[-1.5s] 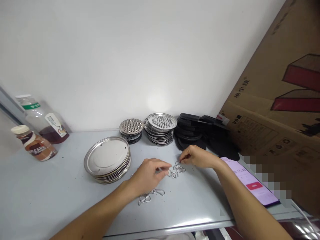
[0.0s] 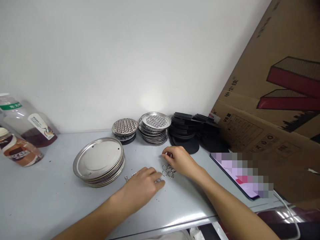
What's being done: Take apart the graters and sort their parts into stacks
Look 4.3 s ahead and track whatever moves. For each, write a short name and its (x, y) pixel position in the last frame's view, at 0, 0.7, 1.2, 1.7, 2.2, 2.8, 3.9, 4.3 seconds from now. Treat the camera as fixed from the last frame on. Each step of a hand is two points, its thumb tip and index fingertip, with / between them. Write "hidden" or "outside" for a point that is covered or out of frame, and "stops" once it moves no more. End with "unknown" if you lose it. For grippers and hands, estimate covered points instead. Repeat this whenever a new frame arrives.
metal snap hook: (159, 164) (156, 160) (154, 158) (170, 165) hidden hidden hidden hidden
metal snap hook: hidden hidden hidden hidden (152, 167) (152, 158) (156, 155) (154, 153)
small metal ring: hidden hidden hidden hidden (150, 169) (149, 160) (154, 157) (153, 155)
left hand: (156, 187)/(165, 186) (155, 163)/(157, 161) (151, 154)/(153, 156) (145, 197)/(149, 183) (154, 171)/(153, 173) (153, 160)/(155, 157) (155, 162)/(157, 154) (156, 159)/(155, 151)
right hand: (164, 154)/(162, 156) (161, 152)/(158, 157) (159, 157)/(158, 158) (173, 162)/(172, 166) (153, 167)/(150, 168) (157, 159)/(154, 158) (160, 157)/(154, 154) (157, 155)/(151, 150)

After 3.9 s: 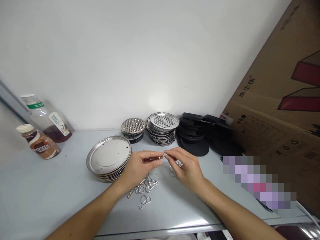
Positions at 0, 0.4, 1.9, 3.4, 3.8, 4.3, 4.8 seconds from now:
metal snap hook: hidden hidden hidden (162, 156) (165, 147) (180, 163) hidden
small metal ring: (162, 157) (161, 155) (167, 176) hidden hidden hidden hidden
small metal ring: hidden hidden hidden (160, 157) (172, 171) (169, 170) hidden
left hand: (163, 162)/(165, 154) (164, 159)/(163, 151) (159, 188)/(157, 188) (160, 158)/(162, 155) (166, 166)/(172, 164) (164, 170)/(170, 167) (153, 182)/(152, 185)
right hand: (169, 157)/(163, 153) (165, 155)/(159, 150) (176, 157)/(177, 162) (166, 158)/(161, 156) (169, 152)/(163, 149) (182, 161)/(181, 163) (172, 156)/(171, 160)

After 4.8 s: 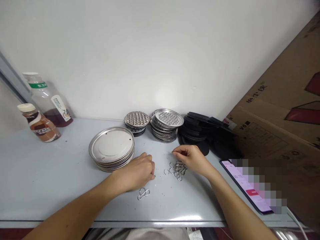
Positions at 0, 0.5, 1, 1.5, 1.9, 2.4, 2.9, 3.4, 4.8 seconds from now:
metal snap hook: hidden (154, 175) (160, 178) (182, 160) hidden hidden hidden hidden hidden
metal snap hook: hidden hidden hidden (147, 172) (159, 166) (165, 155) (168, 155) (168, 156) hidden
small metal ring: hidden hidden hidden hidden (162, 166) (165, 158) (168, 157) (167, 159) hidden
left hand: (154, 175)/(152, 178) (151, 159)/(154, 163) (148, 166)/(153, 170) (145, 177)/(152, 174) (158, 166)/(158, 168) (166, 157)/(165, 160) (168, 156)/(170, 157) (168, 157)/(169, 158) unknown
right hand: (175, 153)/(173, 156) (164, 172)/(161, 170) (168, 180)/(160, 176) (190, 160)/(183, 161) (187, 163)/(180, 163) (166, 161)/(162, 154) (169, 159)/(164, 149) (173, 155)/(165, 150) unknown

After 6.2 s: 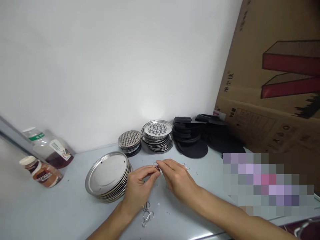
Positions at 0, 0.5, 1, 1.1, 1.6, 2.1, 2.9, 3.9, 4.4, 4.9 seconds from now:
metal snap hook: (157, 167) (180, 163) hidden hidden hidden hidden hidden hidden hidden hidden
metal snap hook: (147, 219) (147, 219) (147, 219) (148, 217) (156, 193) (155, 171) (157, 171) (159, 152) (173, 171) hidden
small metal ring: (155, 166) (169, 177) hidden hidden hidden hidden hidden hidden hidden hidden
small metal ring: hidden hidden hidden (144, 215) (156, 197) (154, 173) (155, 172) hidden hidden hidden
left hand: (158, 172)/(161, 174) (169, 177)/(172, 175) (147, 234)/(151, 212) (146, 233)/(151, 212) (159, 190)/(155, 192) (157, 171)/(156, 172) (157, 172)/(154, 168) unknown
right hand: (162, 169)/(155, 167) (182, 159)/(178, 163) (176, 164)/(174, 169) (175, 164)/(172, 168) (162, 174)/(160, 174) (155, 187)/(151, 171) (161, 174)/(156, 170) (163, 160)/(163, 161) (175, 172)/(177, 171) (169, 166)/(168, 167)

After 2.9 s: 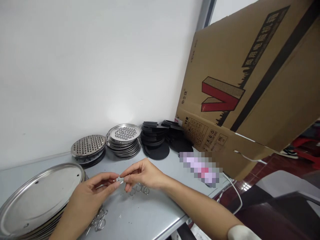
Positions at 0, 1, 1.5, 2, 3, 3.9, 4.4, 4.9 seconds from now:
metal snap hook: (120, 180) (125, 158) (139, 176) hidden hidden hidden hidden hidden
metal snap hook: hidden hidden hidden hidden (114, 194) (115, 182) (116, 180) (115, 179)
small metal ring: hidden hidden hidden hidden (113, 201) (112, 182) (114, 180) (113, 180)
right hand: (124, 182)/(120, 179) (129, 167)/(129, 167) (140, 178)/(142, 176) (135, 171)/(134, 174) (120, 189)/(119, 179) (119, 183)/(118, 178) (121, 183)/(117, 179) (122, 183)/(115, 179)

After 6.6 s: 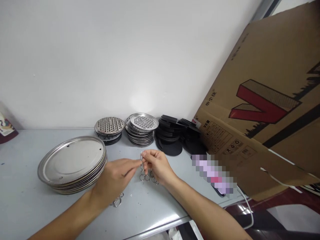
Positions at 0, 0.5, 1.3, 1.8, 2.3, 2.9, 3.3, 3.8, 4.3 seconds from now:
metal snap hook: (142, 157) (155, 161) hidden hidden hidden hidden hidden hidden hidden
metal snap hook: hidden hidden hidden (135, 172) (135, 165) (134, 165) (132, 169) (136, 162) (135, 163)
left hand: (137, 168)/(144, 166) (139, 170)/(145, 167) (122, 204)/(121, 201) (135, 161)/(134, 166) (136, 166)/(136, 161) (137, 164)/(138, 162) (139, 171)/(139, 161) (136, 163)/(135, 162) (135, 161)/(132, 164)
right hand: (143, 149)/(144, 157) (159, 161)/(158, 164) (151, 160)/(149, 163) (138, 163)/(133, 163) (139, 165)/(137, 165) (135, 163)/(132, 162) (138, 167)/(139, 165) (137, 168)/(133, 166) (137, 167)/(131, 167)

